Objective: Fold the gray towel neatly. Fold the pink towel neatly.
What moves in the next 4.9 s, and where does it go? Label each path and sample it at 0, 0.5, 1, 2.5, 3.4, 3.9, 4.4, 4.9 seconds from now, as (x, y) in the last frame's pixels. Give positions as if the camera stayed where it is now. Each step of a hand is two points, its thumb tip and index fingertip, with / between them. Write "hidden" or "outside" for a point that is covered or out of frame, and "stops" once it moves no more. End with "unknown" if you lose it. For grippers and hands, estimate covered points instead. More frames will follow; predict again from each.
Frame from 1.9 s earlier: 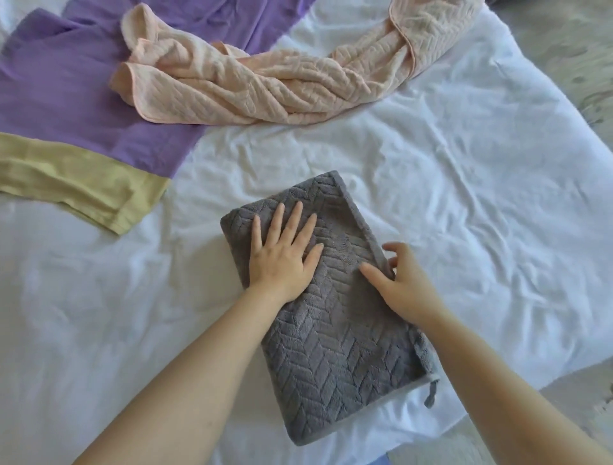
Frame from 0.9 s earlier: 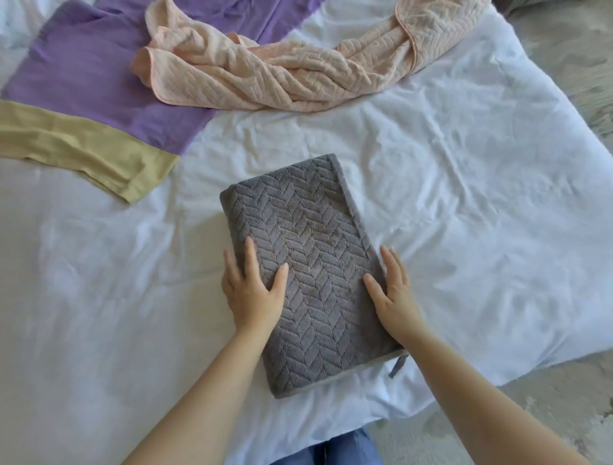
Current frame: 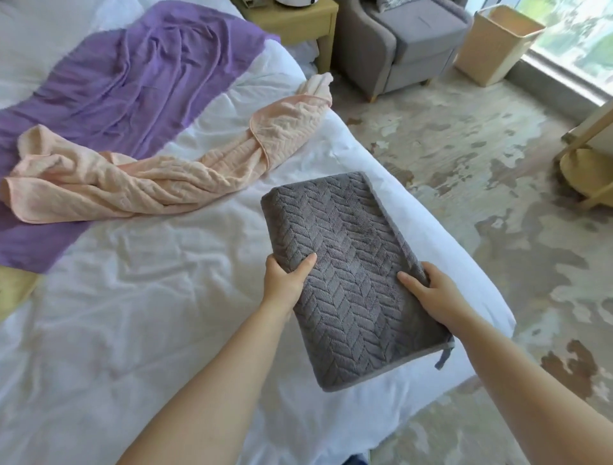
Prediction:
gray herringbone towel: (352, 278) (392, 259) (339, 229) stops
pink herringbone towel: (177, 182) (177, 182) (177, 182) (209, 182) (135, 140) outside (107, 224) (137, 242)
left hand: (315, 254)/(291, 252) (356, 257)/(326, 236) (364, 259)/(343, 237) (158, 268)/(142, 266) outside unknown
right hand: (398, 271)/(404, 268) (422, 261)/(430, 235) (404, 271)/(404, 244) (212, 198)/(214, 173) outside unknown

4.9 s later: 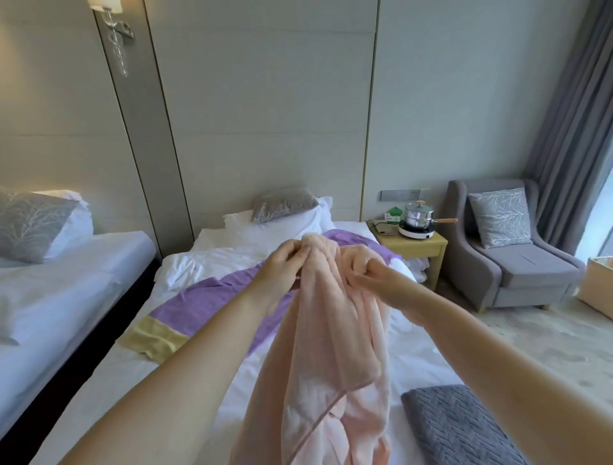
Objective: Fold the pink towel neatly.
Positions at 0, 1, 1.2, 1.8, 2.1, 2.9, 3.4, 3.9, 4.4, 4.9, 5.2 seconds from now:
pink herringbone towel: (328, 364) (329, 357) (326, 351) (336, 350) (337, 340) (325, 287) (349, 326) (316, 302) (317, 322) (323, 325) (302, 312)
left hand: (309, 246)/(315, 252) (325, 257)/(329, 259) (316, 246)/(314, 255) (341, 231)/(340, 239) (333, 189)/(335, 199) (213, 124)/(219, 133) (342, 230)/(352, 229) (303, 160)/(305, 155) (277, 227)/(264, 214) (323, 210)/(328, 223) (300, 181)/(309, 187)
right hand: (350, 275)/(348, 278) (333, 265)/(330, 264) (342, 277)/(344, 277) (338, 262)/(342, 255) (331, 262)/(328, 247) (378, 206)/(374, 208) (349, 225)/(359, 233) (343, 301)/(344, 293) (361, 234)/(364, 240) (362, 290)/(371, 285) (360, 296)/(352, 277)

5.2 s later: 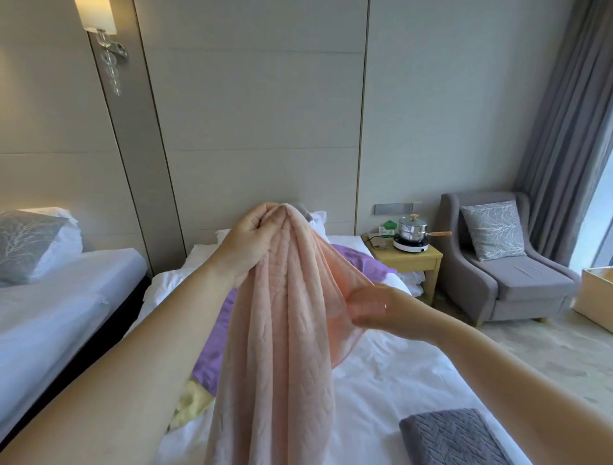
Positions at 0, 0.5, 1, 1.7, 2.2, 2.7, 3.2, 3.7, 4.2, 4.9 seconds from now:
pink herringbone towel: (285, 350) (272, 341) (302, 368) (290, 355) (262, 304) (292, 321) (270, 332) (314, 358) (287, 336) (281, 324)
left hand: (285, 205)/(295, 211) (235, 235)/(241, 227) (308, 276)/(306, 254) (299, 218)/(289, 212) (217, 103)/(231, 82) (190, 183)/(215, 173) (210, 153)/(217, 151) (331, 281)/(330, 273) (291, 223)/(291, 222) (253, 177)/(260, 170)
right hand: (351, 324)/(341, 304) (344, 269)/(336, 267) (306, 261)/(309, 265) (316, 245)/(322, 243) (323, 284)/(317, 281) (366, 224)/(351, 217) (359, 319)/(360, 318) (328, 274)/(323, 278) (339, 301)/(332, 289) (325, 335)/(326, 322)

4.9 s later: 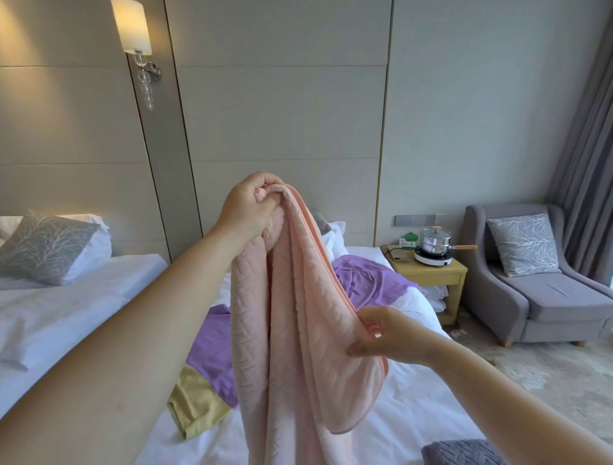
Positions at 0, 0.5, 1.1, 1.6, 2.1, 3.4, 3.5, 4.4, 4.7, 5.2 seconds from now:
pink herringbone towel: (302, 340) (327, 359) (323, 364) (329, 382) (327, 372) (306, 294) (298, 295) (298, 297) (296, 264) (296, 262)
left hand: (277, 191)/(284, 184) (232, 237)/(220, 252) (303, 242)/(313, 238) (322, 270)/(314, 261) (309, 256)/(322, 258) (201, 193)/(204, 189) (194, 190)/(198, 189) (223, 200)/(226, 199) (234, 172)/(238, 168) (231, 220)/(234, 216)
right hand: (347, 354)/(348, 340) (412, 257)/(412, 249) (334, 269)/(326, 257) (326, 280)/(331, 287) (328, 274)/(335, 268) (372, 187)/(375, 182) (372, 188)/(372, 184) (350, 206)/(349, 201) (351, 173)/(347, 171) (348, 227)/(349, 221)

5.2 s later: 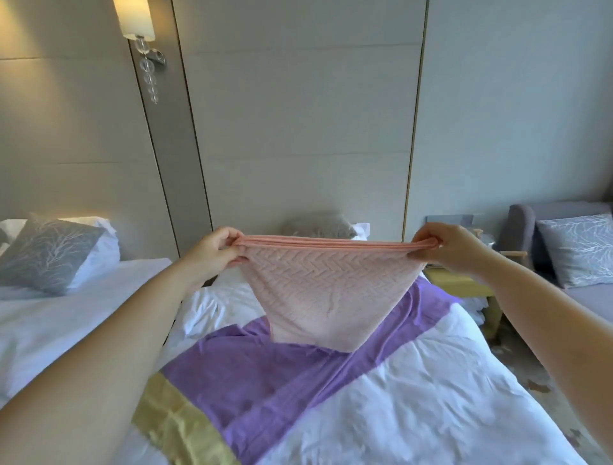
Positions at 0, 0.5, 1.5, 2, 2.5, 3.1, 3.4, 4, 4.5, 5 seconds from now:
pink herringbone towel: (328, 292) (325, 460) outside outside outside outside outside outside outside outside
left hand: (242, 249)/(247, 242) outside outside outside outside outside outside outside/(260, 452) (287, 449)/(284, 437) (272, 431)/(263, 435)
right hand: (412, 258)/(414, 249) outside outside outside outside outside outside outside/(385, 452) (365, 448)/(359, 433) (364, 414)/(370, 420)

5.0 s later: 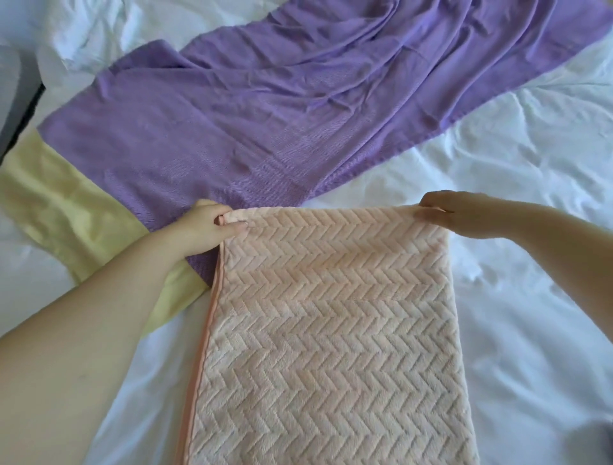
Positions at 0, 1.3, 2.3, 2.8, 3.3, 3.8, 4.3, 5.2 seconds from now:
pink herringbone towel: (333, 345) (330, 360) (330, 360) (327, 433) (334, 436) (334, 369) (328, 417) (328, 417)
left hand: (244, 226)/(229, 232) (284, 320)/(280, 277) outside outside outside (211, 385)/(213, 374) outside/(308, 440) outside
right hand: (414, 210)/(417, 216) (374, 321)/(387, 282) outside outside outside (488, 409)/(476, 404) outside/(405, 422) outside

